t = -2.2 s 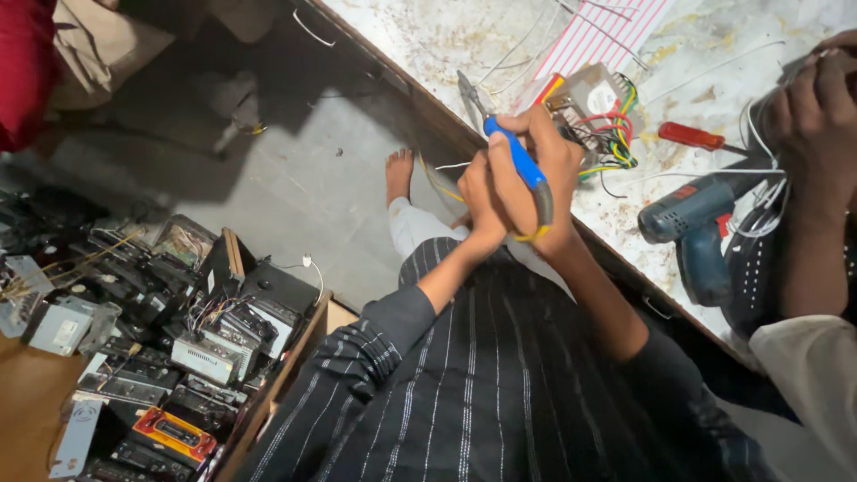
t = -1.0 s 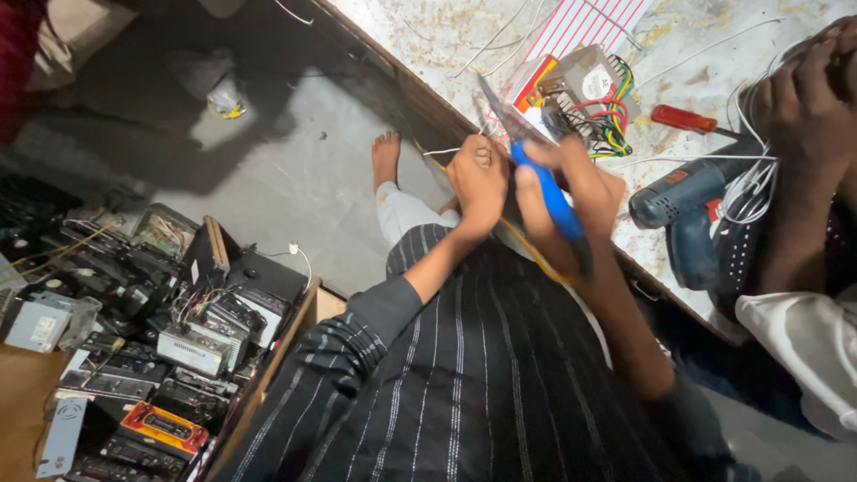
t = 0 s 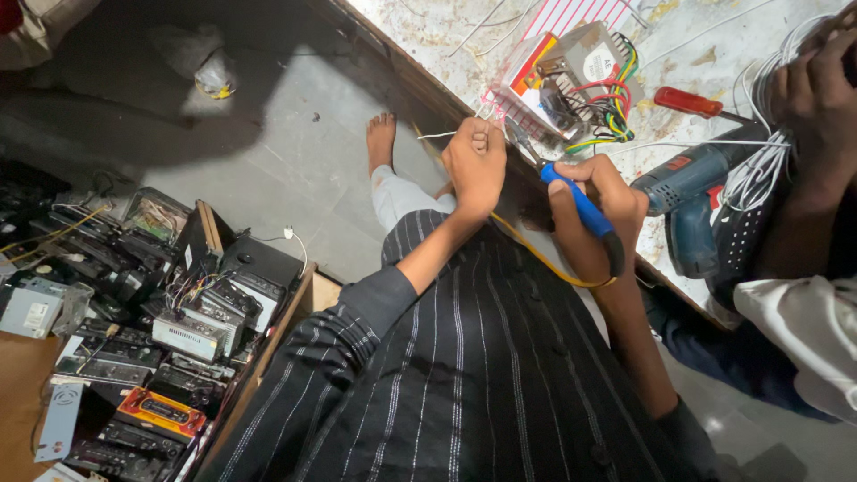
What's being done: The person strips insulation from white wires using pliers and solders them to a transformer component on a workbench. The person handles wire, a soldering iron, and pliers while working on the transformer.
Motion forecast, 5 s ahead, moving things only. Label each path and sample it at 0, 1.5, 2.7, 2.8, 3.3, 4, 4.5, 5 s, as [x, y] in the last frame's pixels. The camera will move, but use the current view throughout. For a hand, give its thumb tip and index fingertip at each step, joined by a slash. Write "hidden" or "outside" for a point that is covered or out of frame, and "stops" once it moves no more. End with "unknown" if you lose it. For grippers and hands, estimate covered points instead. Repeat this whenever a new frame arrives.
blue soldering iron: [561, 185] [557, 179] [595, 247] [596, 247] [601, 250] [606, 252] [623, 271] [651, 285]
short white wire: [482, 114] [483, 117] [482, 118] [483, 118] [484, 111] [468, 143] [480, 156] [480, 156]
left hand: [496, 123]/[494, 135] [498, 123]/[494, 137] [500, 128]/[494, 137] [501, 128]/[495, 139] [502, 126]/[498, 124] [460, 170]/[459, 171] [390, 135]/[381, 133] outside
right hand: [558, 179]/[565, 178] [552, 174]/[559, 173] [589, 246]/[598, 236] [591, 246]/[599, 235] [597, 251]/[604, 243] [603, 250]/[609, 243] [622, 277]/[631, 261] [651, 291]/[655, 280]

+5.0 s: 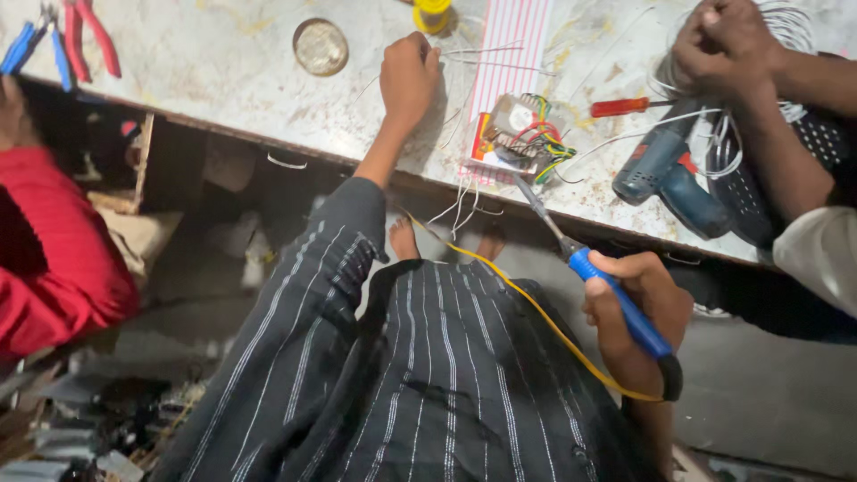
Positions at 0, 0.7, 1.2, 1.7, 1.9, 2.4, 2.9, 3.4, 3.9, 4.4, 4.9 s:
blue soldering iron: [593, 272] [589, 268] [585, 273] [565, 280] [498, 241] [411, 210] [413, 210] [437, 225] [571, 297] [590, 276] [586, 267]
short white wire: [479, 50] [466, 44] [450, 12] [359, 113] [313, 165] [310, 278] [313, 273] [335, 265] [453, 210] [464, 201] [456, 213]
left hand: [436, 49]/[425, 53] [439, 35]/[431, 37] [426, 6]/[427, 4] unknown
right hand: [594, 277]/[595, 265] [587, 270]/[590, 257] [583, 274]/[585, 263] [565, 281]/[565, 268] [496, 247]/[496, 236] [410, 207]/[412, 203] [412, 208]/[415, 204] [437, 225]/[437, 219] [569, 296]/[570, 288] [590, 278]/[591, 269] [584, 269]/[585, 260]

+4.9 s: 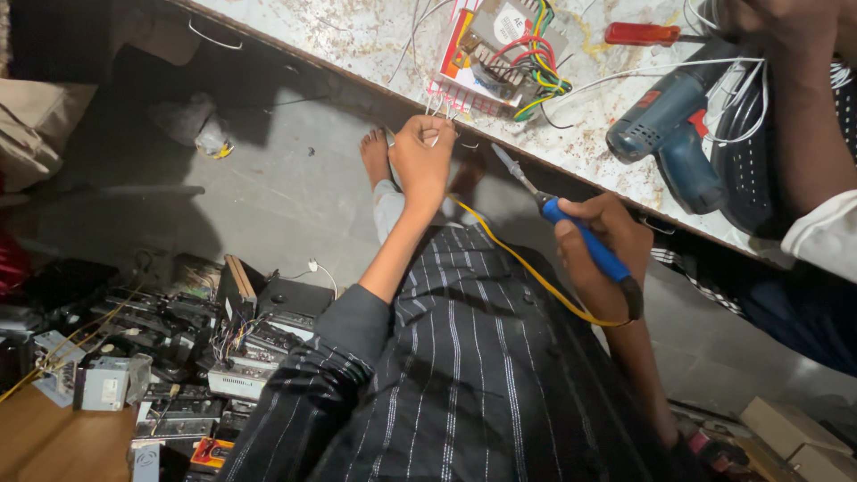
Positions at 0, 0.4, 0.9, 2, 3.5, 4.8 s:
blue soldering iron: [564, 218] [558, 210] [553, 207] [525, 183] [481, 148] [484, 152]
short white wire: [437, 138] [438, 143] [438, 173] [437, 146] [426, 146] [429, 148]
left hand: [448, 123]/[446, 124] [448, 125]/[445, 123] [444, 125]/[445, 124] [439, 124]/[440, 130] [429, 117]/[432, 127] [431, 119]/[434, 132]
right hand: [562, 221]/[565, 210] [558, 213]/[562, 203] [553, 208]/[556, 200] [522, 181]/[529, 174] [476, 142]/[482, 140] [480, 148]/[487, 144]

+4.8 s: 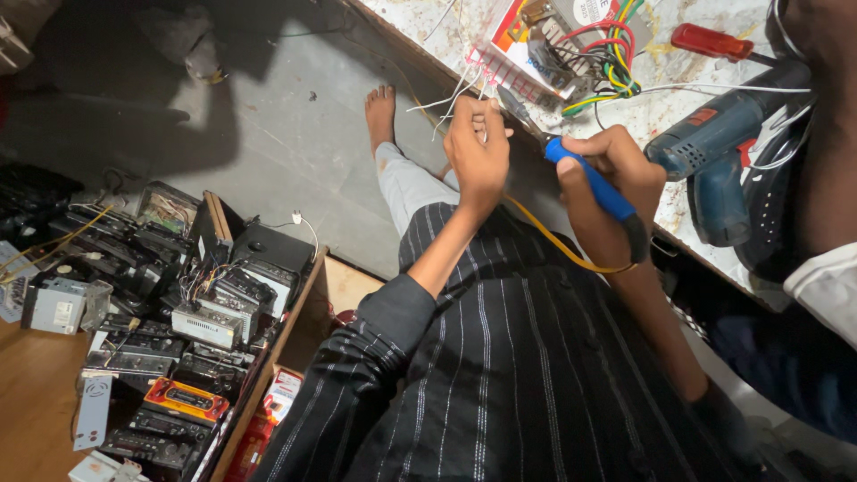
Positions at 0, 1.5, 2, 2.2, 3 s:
blue soldering iron: [568, 159] [597, 183] [614, 193] [617, 196] [621, 197]
short white wire: [483, 131] [486, 131] [459, 148] [448, 152] [480, 100]
left hand: [495, 100]/[493, 114] [499, 102]/[494, 97] [498, 97]/[495, 85] [500, 95]/[498, 83] [495, 83]/[489, 82]
right hand: [566, 155]/[573, 151] [592, 180]/[600, 176] [611, 193]/[615, 186] [615, 194]/[621, 188] [619, 195]/[624, 190]

